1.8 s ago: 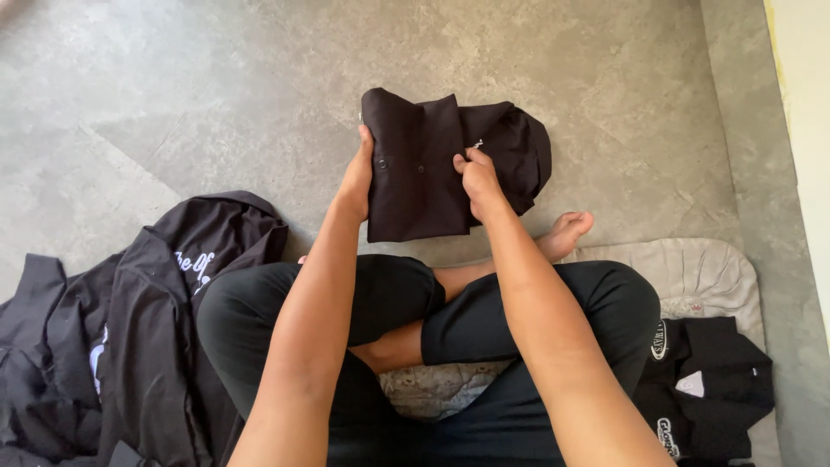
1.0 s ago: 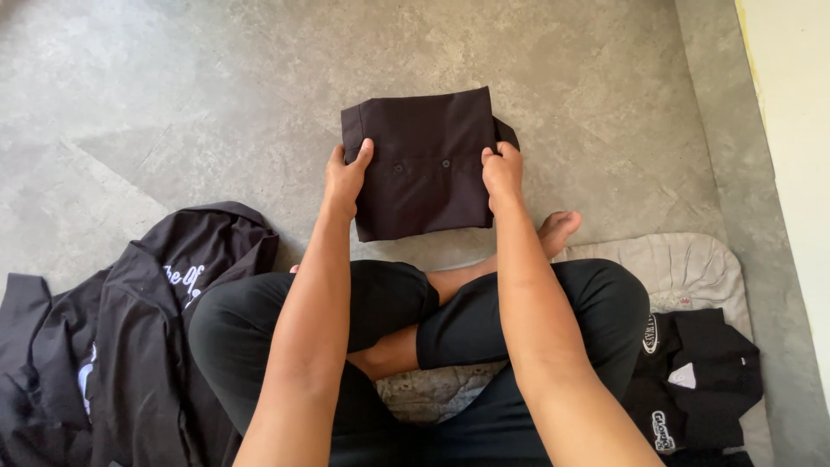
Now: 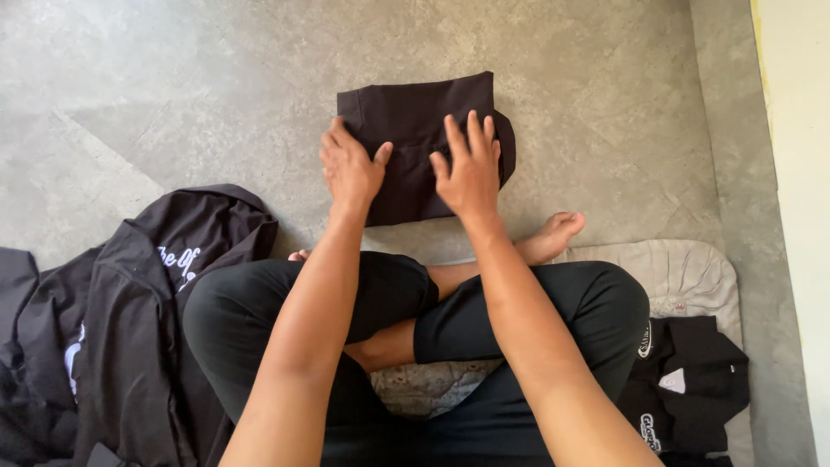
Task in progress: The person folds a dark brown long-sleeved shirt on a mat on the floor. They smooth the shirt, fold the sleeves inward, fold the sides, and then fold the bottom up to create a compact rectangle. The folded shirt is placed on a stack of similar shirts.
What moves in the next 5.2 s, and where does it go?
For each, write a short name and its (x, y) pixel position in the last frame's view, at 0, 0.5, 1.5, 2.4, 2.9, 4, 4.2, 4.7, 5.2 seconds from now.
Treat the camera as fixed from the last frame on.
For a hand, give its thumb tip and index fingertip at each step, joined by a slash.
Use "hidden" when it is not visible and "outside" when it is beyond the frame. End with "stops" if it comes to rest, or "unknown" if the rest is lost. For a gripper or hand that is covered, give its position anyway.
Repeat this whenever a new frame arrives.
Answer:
dark brown collared shirt: (420, 148) (420, 152) (419, 163) (391, 150) (386, 148) (423, 184) (425, 176) (423, 174) (424, 168)
left hand: (390, 150)/(340, 121) (421, 160)/(388, 116) (449, 220)/(438, 171) (420, 240)/(424, 174) (407, 181)/(410, 163) (360, 153)/(370, 157) (362, 161)/(340, 157) (352, 160)/(353, 155) (365, 141)/(361, 135)
right hand: (432, 155)/(448, 117) (429, 166)/(446, 131) (450, 198)/(497, 174) (441, 191)/(477, 180) (474, 179)/(473, 175) (468, 170)/(475, 140) (487, 176)/(506, 149) (495, 155)/(506, 138) (493, 141)/(498, 131)

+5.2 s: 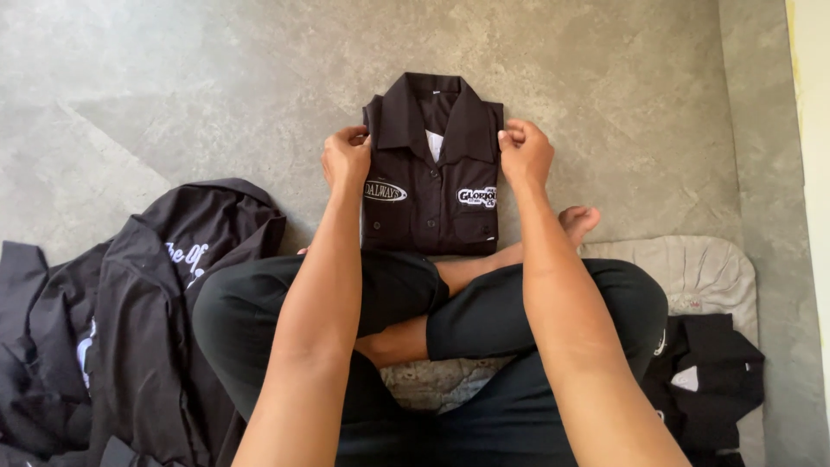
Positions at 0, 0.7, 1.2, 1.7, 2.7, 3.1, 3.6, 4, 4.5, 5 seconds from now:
left hand: (371, 138)/(366, 131) (367, 132)/(369, 134) (350, 114)/(355, 125) (361, 115)/(366, 112) (361, 119)/(359, 117) (357, 106)/(357, 107) (356, 107)/(353, 112) (370, 148)/(367, 168) (388, 135)/(370, 119) (425, 143)/(382, 101)
right hand: (503, 137)/(509, 126) (498, 134)/(502, 128) (498, 132)/(497, 127) (501, 120)/(502, 112) (502, 103)/(504, 97) (498, 105)/(492, 97) (505, 106)/(507, 94) (493, 140)/(496, 144) (492, 119)/(510, 103) (464, 118)/(491, 89)

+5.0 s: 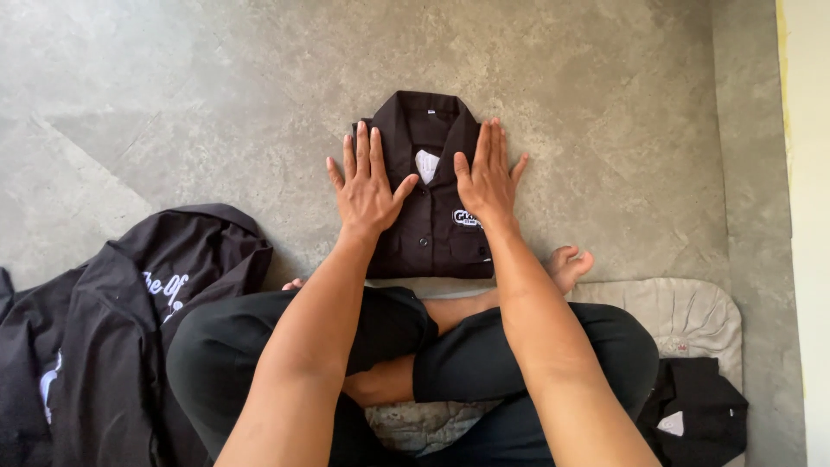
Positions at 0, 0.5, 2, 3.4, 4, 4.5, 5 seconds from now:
dark brown collared shirt: (427, 185) (422, 186) (424, 181) (426, 182) (421, 188) (425, 205) (468, 204)
left hand: (417, 175)/(375, 131) (354, 150)/(349, 142) (435, 185)/(400, 147) (376, 167)/(355, 165) (369, 172)/(351, 171) (371, 185)/(357, 174) (423, 198)/(415, 176)
right hand: (457, 153)/(485, 124) (499, 154)/(500, 142) (438, 165)/(439, 137) (484, 168)/(512, 161) (478, 168)/(485, 160) (485, 173)/(487, 171) (539, 184)/(540, 175)

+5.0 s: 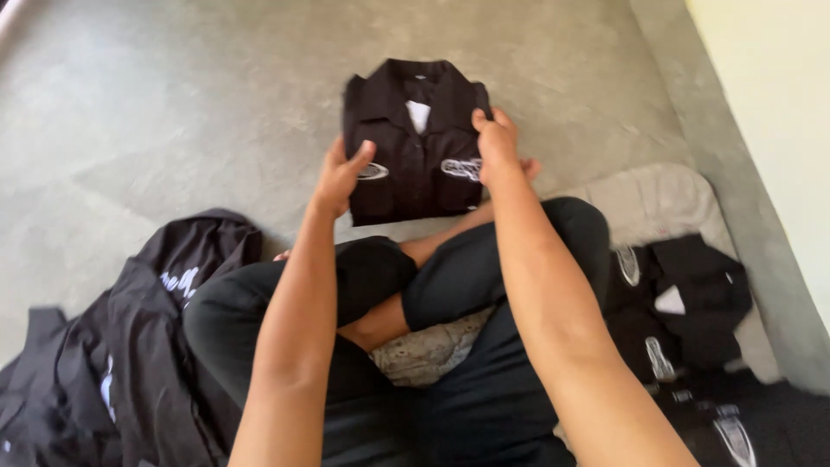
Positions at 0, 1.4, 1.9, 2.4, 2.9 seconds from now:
dark brown collared shirt: (416, 143) (694, 301) (732, 308) (706, 300) (720, 298)
left hand: (371, 142)/(363, 128) (662, 268)/(648, 235) (681, 286)/(663, 250) (632, 259)/(645, 233) (640, 313)/(688, 260)
right hand: (474, 108)/(475, 103) (727, 341)/(725, 367) (709, 310)/(816, 352) (684, 291)/(735, 296) (674, 295)/(725, 301)

